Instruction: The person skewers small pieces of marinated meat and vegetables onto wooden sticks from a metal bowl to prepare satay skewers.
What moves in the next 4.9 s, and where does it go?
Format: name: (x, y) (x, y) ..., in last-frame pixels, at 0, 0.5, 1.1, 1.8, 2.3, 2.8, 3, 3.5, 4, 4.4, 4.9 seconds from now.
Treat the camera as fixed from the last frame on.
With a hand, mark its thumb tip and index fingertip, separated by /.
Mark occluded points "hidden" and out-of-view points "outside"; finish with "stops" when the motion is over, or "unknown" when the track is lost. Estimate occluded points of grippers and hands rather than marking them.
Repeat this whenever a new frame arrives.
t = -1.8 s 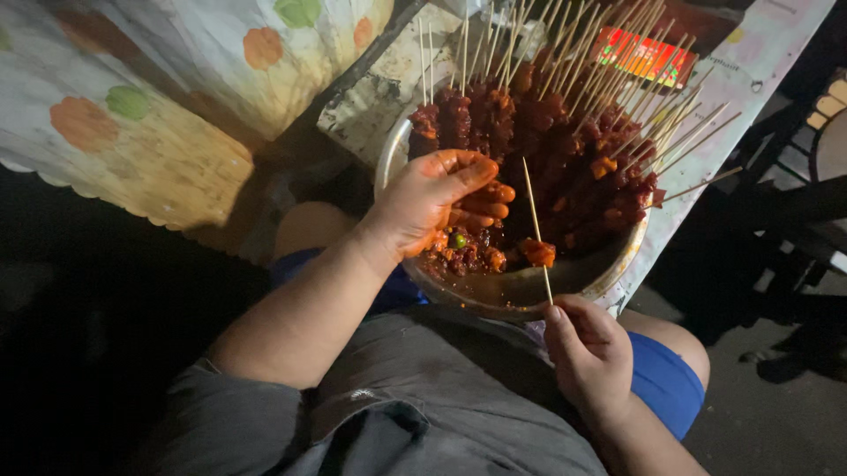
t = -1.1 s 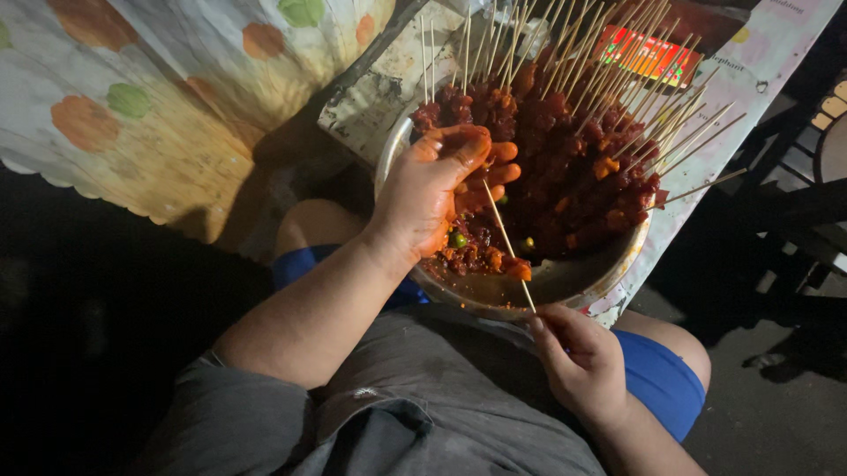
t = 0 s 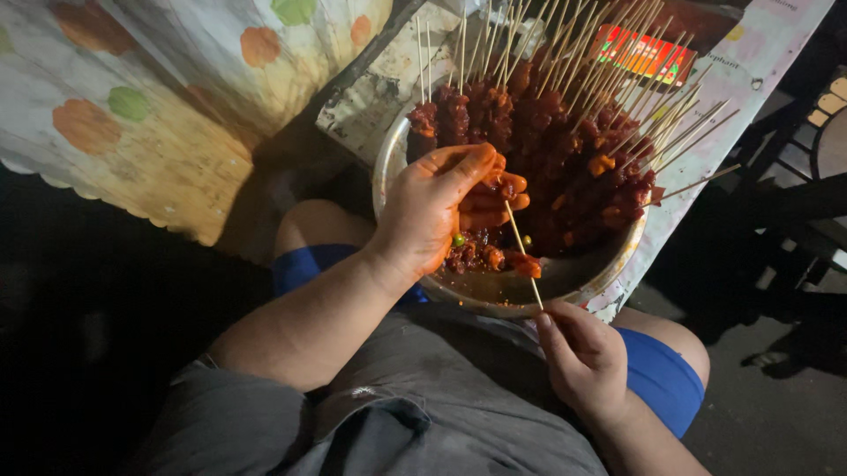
wooden skewer with meat: (521, 251) (516, 252) (521, 253) (526, 259) (524, 260) (525, 256) (525, 257) (530, 239) (537, 236) (557, 232) (558, 231)
marinated meat piece: (500, 185) (498, 194) (504, 193) (524, 211) (521, 211) (517, 210) (521, 213) (538, 240) (544, 222) (554, 224) (555, 222)
left hand: (478, 150)/(495, 154) (485, 158)/(506, 159) (486, 170)/(514, 172) (510, 190)/(535, 197) (494, 173)/(531, 181) (501, 179)/(531, 189) (509, 179)/(537, 201) (536, 216)/(560, 238) (530, 235)/(544, 199) (467, 184)/(466, 170) (455, 228)/(460, 223)
right hand: (541, 322)/(538, 311) (538, 323)/(535, 314) (544, 323)/(535, 312) (543, 326)/(537, 320) (542, 327)/(534, 325) (543, 325)/(535, 319) (542, 327)/(536, 321) (546, 319)/(536, 315) (554, 313)/(546, 308) (566, 313)/(557, 307) (568, 314)/(559, 306)

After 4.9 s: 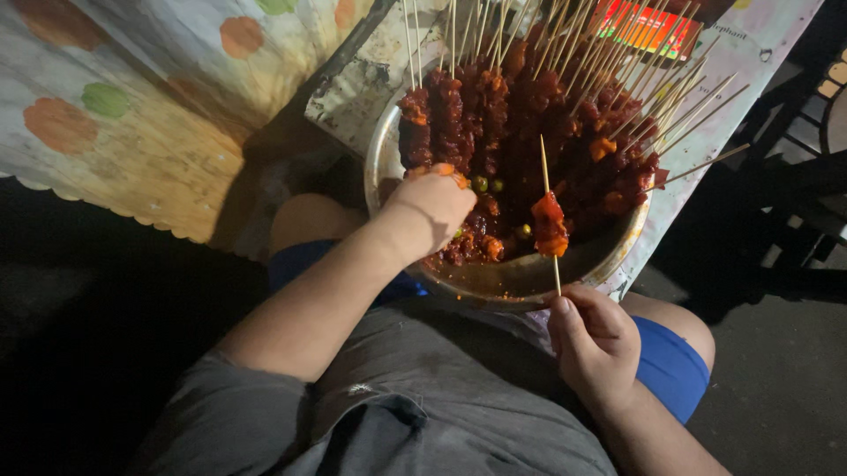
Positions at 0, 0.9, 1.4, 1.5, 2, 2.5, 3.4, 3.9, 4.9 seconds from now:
wooden skewer with meat: (551, 221) (548, 222) (552, 221) (553, 221) (521, 230) (496, 239) (504, 238) (505, 251) (506, 250)
marinated meat piece: (548, 212) (547, 215) (550, 214) (550, 214) (518, 226) (495, 236) (503, 236) (504, 248) (503, 246)
marinated meat piece: hidden (465, 201) (476, 191) (472, 185) (466, 165) (449, 164) (473, 172) (473, 190) (476, 197)
left hand: (448, 220)/(452, 215) (462, 211)/(466, 195) (459, 191)/(486, 170) (456, 195)/(487, 165) (457, 147)/(468, 148) (452, 151)/(461, 144) (462, 161)/(480, 151) (460, 164)/(487, 170) (462, 162)/(469, 166)
right hand: (562, 304)/(553, 297) (562, 307)/(551, 301) (566, 305)/(555, 300) (564, 305)/(556, 298) (543, 312)/(537, 303) (526, 318)/(524, 309) (533, 318)/(527, 310) (537, 325)/(533, 315) (528, 321)/(523, 313)

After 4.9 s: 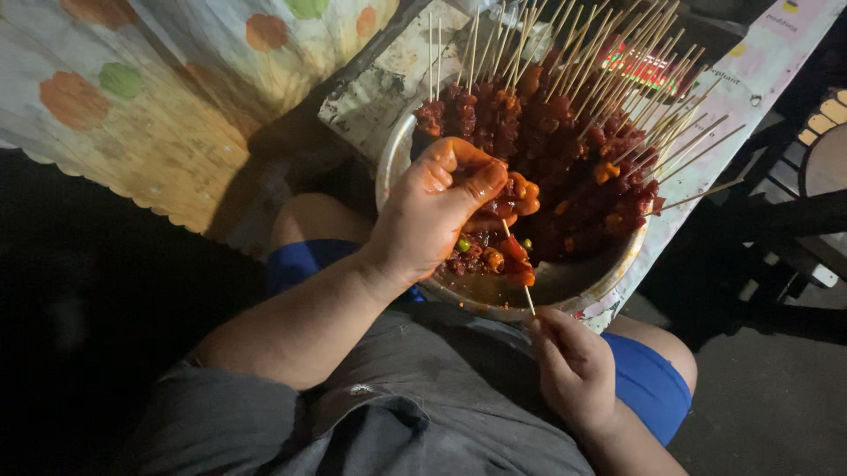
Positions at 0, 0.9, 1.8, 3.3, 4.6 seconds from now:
wooden skewer with meat: (516, 257) (520, 258) (529, 270) (541, 224) (537, 237)
marinated meat piece: (513, 253) (517, 253) (527, 262) hidden (539, 257)
marinated meat piece: (500, 202) (505, 202) (526, 235) (541, 187) (536, 229)
left hand: (490, 168)/(495, 171) (491, 172)/(517, 168) (535, 209)/(555, 228) (549, 226)/(559, 216) (505, 202)/(497, 209)
right hand: (535, 327)/(529, 320) (537, 328)/(534, 322) (542, 340)/(530, 331) (548, 315)/(543, 309) (554, 317)/(548, 311)

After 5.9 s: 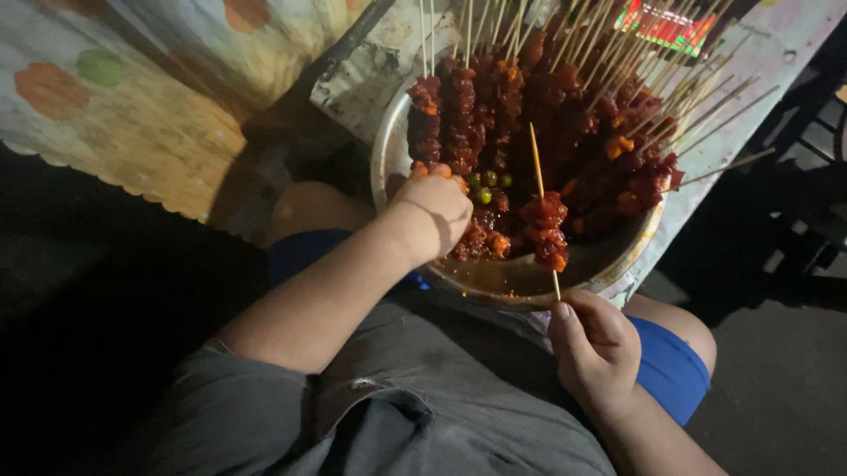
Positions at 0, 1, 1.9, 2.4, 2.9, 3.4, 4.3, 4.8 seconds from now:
wooden skewer with meat: (545, 218) (554, 217) (519, 225) (527, 222) (525, 223) (515, 231) (514, 232) (507, 241)
marinated meat piece: (549, 242) (555, 240) (524, 244) (532, 241) (531, 243) (521, 249) (521, 254) (515, 261)
marinated meat piece: (544, 214) (552, 212) (517, 221) (526, 217) (524, 217) (513, 225) (514, 230) (505, 238)
marinated meat strip: hidden (468, 145) (441, 110) (447, 146) (455, 172) (466, 162) (463, 154) (464, 175)
left hand: (460, 208)/(452, 208) (467, 158)/(471, 135) (460, 131)/(463, 117) (443, 127)/(468, 123) (448, 152)/(475, 142) (457, 129)/(479, 144) (450, 122)/(477, 131) (467, 145)/(485, 143)
right hand: (560, 309)/(554, 301) (566, 308)/(556, 301) (547, 311)/(538, 305) (552, 311)/(543, 303) (551, 311)/(542, 303) (546, 316)/(537, 307) stops

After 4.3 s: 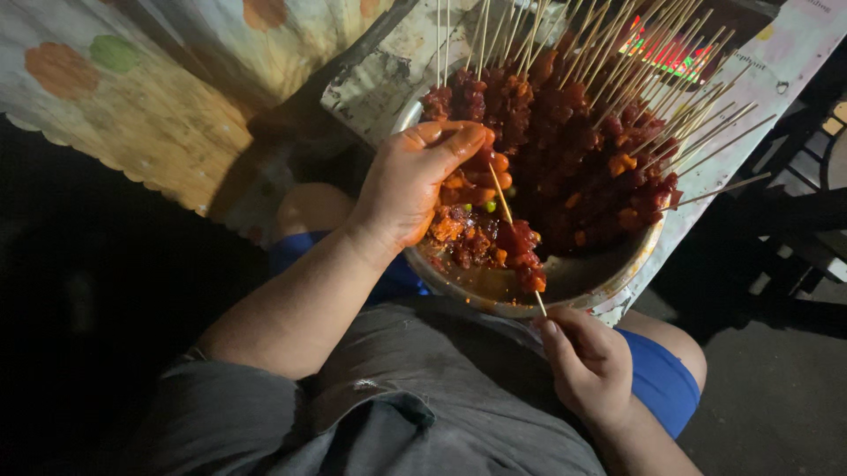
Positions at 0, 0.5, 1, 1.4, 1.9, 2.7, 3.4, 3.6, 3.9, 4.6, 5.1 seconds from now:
wooden skewer with meat: (519, 241) (511, 249) (519, 249) (525, 242) (561, 221) (521, 240) (527, 245) (543, 234) (551, 232) (526, 239) (531, 245)
marinated meat piece: (525, 263) (519, 269) (525, 267) (533, 268) (564, 246) (528, 261) (537, 270) (551, 267) (558, 262) (535, 267) (537, 273)
marinated meat piece: (519, 239) (510, 247) (519, 242) (528, 244) (561, 221) (522, 239) (529, 249) (546, 241) (553, 235) (527, 242) (532, 250)
marinated meat strip: (476, 163) (478, 182) (494, 184) (517, 211) (540, 202) (499, 182) (517, 211) (534, 197) (544, 191) (513, 197) (523, 214)
left hand: (466, 130)/(491, 140) (483, 154)/(499, 153) (491, 160)/(514, 161) (527, 199)/(545, 205) (509, 233)/(522, 219) (483, 143)/(512, 144) (519, 198)/(540, 197) (511, 235)/(530, 216) (480, 155)/(508, 139) (492, 152)/(524, 159) (514, 189)/(542, 198)
right hand: (548, 327)/(542, 319) (545, 329)/(539, 321) (544, 327)/(540, 319) (546, 326)/(539, 321) (576, 314)/(569, 308) (544, 324)/(539, 313) (554, 327)/(548, 319) (561, 325)/(553, 319) (566, 323)/(558, 317) (554, 325)/(547, 317) (552, 331)/(545, 324)

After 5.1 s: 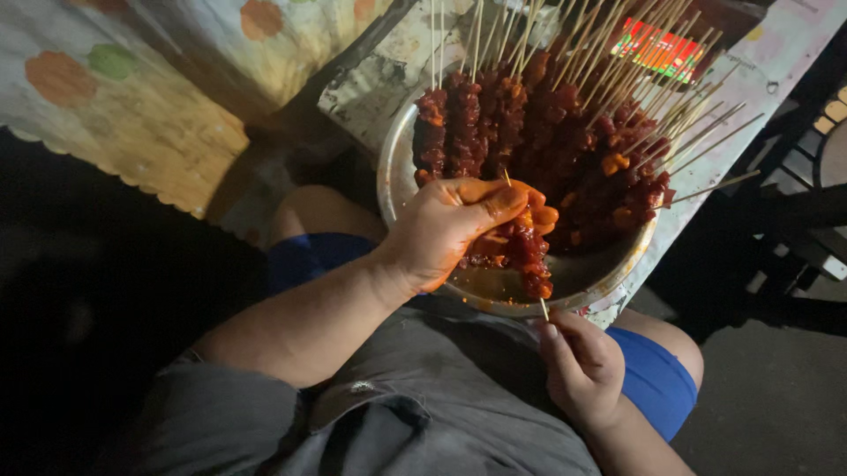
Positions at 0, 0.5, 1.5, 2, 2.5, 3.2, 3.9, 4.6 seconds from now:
wooden skewer with meat: (528, 246) (527, 243) (527, 242) (548, 226) (562, 228) (547, 230) (516, 239) (526, 241)
marinated meat piece: (535, 274) (535, 269) (536, 267) (554, 255) (565, 257) (554, 255) (527, 265) (532, 263)
marinated meat piece: (529, 251) (528, 247) (529, 244) (548, 228) (562, 231) (547, 231) (519, 241) (526, 238)
marinated meat strip: (520, 216) (513, 199) (523, 206) (542, 194) (556, 198) (540, 199) (507, 214) (516, 212)
small marinated meat piece: hidden hidden hidden hidden hidden (476, 170) (480, 156) (502, 180)
left hand: (511, 190)/(539, 199) (521, 205)/(537, 191) (510, 179)/(544, 184) (513, 188)/(529, 182) (472, 247)/(471, 248) (487, 179)/(508, 154) (473, 136)/(488, 126) (499, 166)/(518, 153)
right hand: (550, 331)/(542, 324) (554, 326)/(544, 321) (554, 326)/(546, 324) (567, 319)/(558, 316) (577, 319)/(569, 313) (570, 319)/(560, 315) (548, 325)/(541, 318) (552, 322)/(544, 314)

